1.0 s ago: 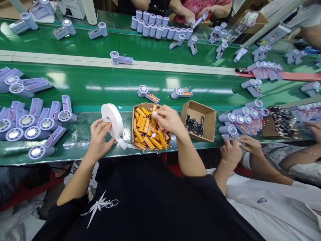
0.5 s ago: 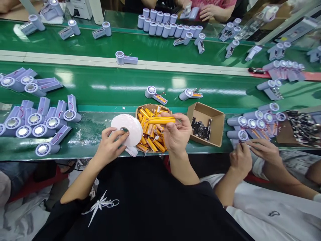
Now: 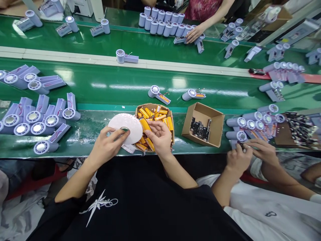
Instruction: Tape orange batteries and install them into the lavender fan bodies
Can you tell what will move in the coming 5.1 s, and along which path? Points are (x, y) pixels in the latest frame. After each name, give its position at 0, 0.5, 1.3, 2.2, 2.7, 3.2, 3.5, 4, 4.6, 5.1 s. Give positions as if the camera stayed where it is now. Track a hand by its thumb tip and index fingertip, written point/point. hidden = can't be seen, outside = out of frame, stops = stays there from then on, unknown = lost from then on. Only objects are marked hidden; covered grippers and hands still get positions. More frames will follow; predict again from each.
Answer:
white tape roll: (125, 129) (123, 124) (101, 134) (100, 135) (100, 135) (100, 135) (100, 135) (101, 133) (90, 129) (100, 127)
orange battery: (146, 127) (156, 119) hidden (154, 95) (126, 90) hidden hidden hidden (144, 87) (146, 86)
lavender fan body: (71, 110) (71, 110) (71, 110) (118, 96) (120, 97) (124, 99) (126, 98) (125, 104) (138, 83) (141, 82)
left hand: (120, 137)/(129, 133) (126, 135)/(131, 125) (106, 139)/(105, 129) (118, 97)/(117, 99) (120, 89)/(120, 90) (125, 88)/(125, 92) (125, 87)/(124, 90) (106, 135)/(105, 126) (99, 142)/(96, 131) (108, 138)/(103, 130)
right hand: (145, 131)/(150, 125) (146, 122)/(149, 113) unknown

